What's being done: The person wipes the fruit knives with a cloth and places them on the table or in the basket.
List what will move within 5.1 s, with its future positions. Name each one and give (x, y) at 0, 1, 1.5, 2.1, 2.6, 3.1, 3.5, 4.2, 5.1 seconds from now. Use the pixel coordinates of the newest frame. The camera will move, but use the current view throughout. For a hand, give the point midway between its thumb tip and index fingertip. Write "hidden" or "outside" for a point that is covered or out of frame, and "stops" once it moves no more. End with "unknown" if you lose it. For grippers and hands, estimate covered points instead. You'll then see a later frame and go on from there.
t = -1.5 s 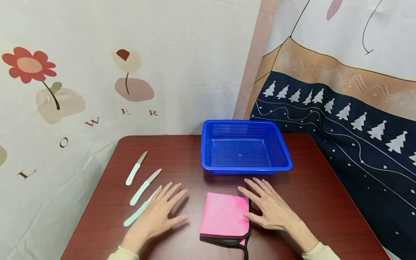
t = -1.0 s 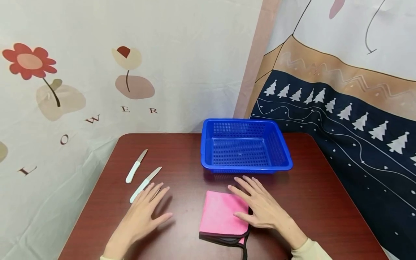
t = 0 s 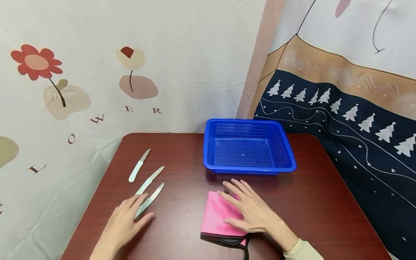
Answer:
fruit knife with mint handle: (146, 204) (147, 205) (153, 201) (164, 190) (170, 183) (175, 181) (181, 180) (196, 174) (232, 163)
pink cloth with black trim: (226, 215) (226, 215) (226, 215) (226, 215) (227, 216) (227, 213) (228, 212) (237, 190) (222, 180)
left hand: (144, 205) (139, 210) (145, 204) (156, 193) (163, 185) (169, 182) (173, 181) (188, 175) (200, 173)
right hand: (215, 208) (216, 212) (215, 216) (210, 225) (210, 227) (212, 222) (216, 220) (227, 196) (212, 183)

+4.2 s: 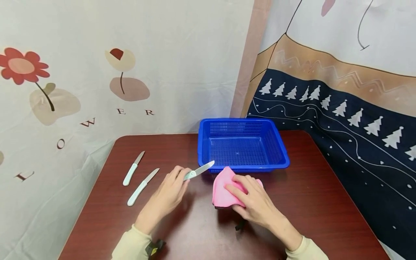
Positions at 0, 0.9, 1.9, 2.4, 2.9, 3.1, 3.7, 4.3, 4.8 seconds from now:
fruit knife with mint handle: (191, 175) (226, 162) (201, 172) (199, 172) (225, 162) (225, 163) (201, 173) stops
pink cloth with black trim: (232, 188) (217, 179) (243, 164) (241, 162) (217, 179) (216, 181) (224, 175) (236, 168) (249, 160)
left hand: (183, 176) (195, 173) (193, 174) (192, 173) (193, 173) (194, 173) (195, 174) (194, 174) (192, 174)
right hand: (222, 196) (207, 183) (233, 169) (232, 168) (207, 184) (206, 185) (213, 181) (226, 172) (238, 165)

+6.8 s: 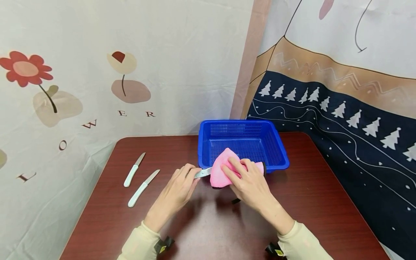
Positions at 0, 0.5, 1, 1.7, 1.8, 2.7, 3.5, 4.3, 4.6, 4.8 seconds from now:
fruit knife with mint handle: (201, 174) (202, 173) (200, 173) (196, 177) (197, 176) (199, 174) (199, 175) (223, 165) (196, 176) (199, 174)
pink cloth with black trim: (231, 169) (247, 159) (234, 168) (216, 179) (218, 177) (235, 168) (236, 167) (216, 180) (218, 179) (221, 177)
right hand: (221, 173) (237, 164) (223, 172) (206, 181) (208, 181) (224, 172) (226, 171) (205, 183) (208, 180) (211, 178)

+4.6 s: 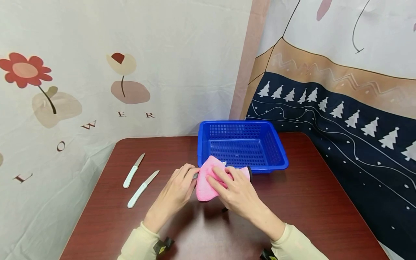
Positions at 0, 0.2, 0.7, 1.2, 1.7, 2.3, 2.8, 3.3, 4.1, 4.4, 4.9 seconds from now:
fruit knife with mint handle: (196, 176) (199, 174) (200, 173) (200, 173) (201, 171) (205, 170) (228, 157) (230, 159) (207, 176) stops
pink cloth with black trim: (217, 179) (220, 177) (230, 171) (242, 162) (250, 160) (243, 166) (226, 179) (226, 178) (242, 163) (253, 155) (236, 168)
left hand: (192, 175) (194, 175) (193, 174) (192, 175) (195, 174) (199, 174) (204, 179) (204, 180) stops
right hand: (207, 181) (210, 179) (219, 174) (231, 167) (239, 164) (233, 170) (215, 182) (216, 181) (231, 167) (242, 159) (226, 172)

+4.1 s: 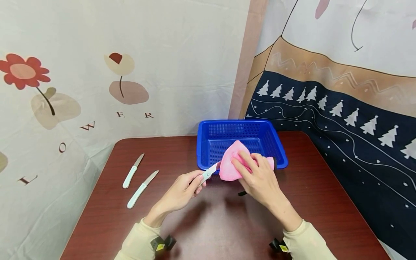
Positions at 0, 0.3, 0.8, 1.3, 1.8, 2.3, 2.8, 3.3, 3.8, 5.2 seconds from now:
fruit knife with mint handle: (206, 176) (206, 175) (206, 176) (226, 161) (205, 176) (204, 175) (203, 174) (201, 175) (225, 159) (203, 173)
pink cloth with black trim: (241, 162) (252, 155) (235, 168) (221, 180) (230, 171) (242, 162) (248, 157) (222, 179) (222, 178) (248, 156)
right hand: (230, 167) (242, 158) (225, 172) (212, 183) (219, 175) (231, 166) (237, 161) (212, 182) (211, 182) (238, 161)

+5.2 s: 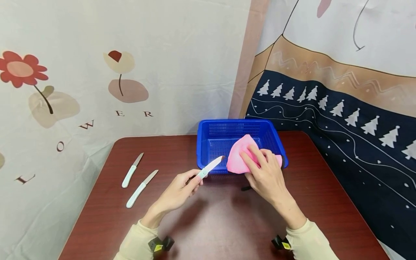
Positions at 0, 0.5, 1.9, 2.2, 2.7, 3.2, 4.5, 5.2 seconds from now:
fruit knife with mint handle: (203, 173) (201, 175) (203, 175) (203, 176) (204, 175) (225, 160) (202, 176) (208, 167)
pink cloth with black trim: (248, 156) (222, 178) (242, 161) (252, 155) (240, 164) (220, 181) (243, 164) (263, 167)
left hand: (197, 180) (201, 179) (197, 182) (196, 183) (197, 181) (200, 179) (197, 183) (202, 171)
right hand: (238, 161) (213, 181) (230, 166) (241, 159) (229, 168) (211, 184) (232, 168) (252, 171)

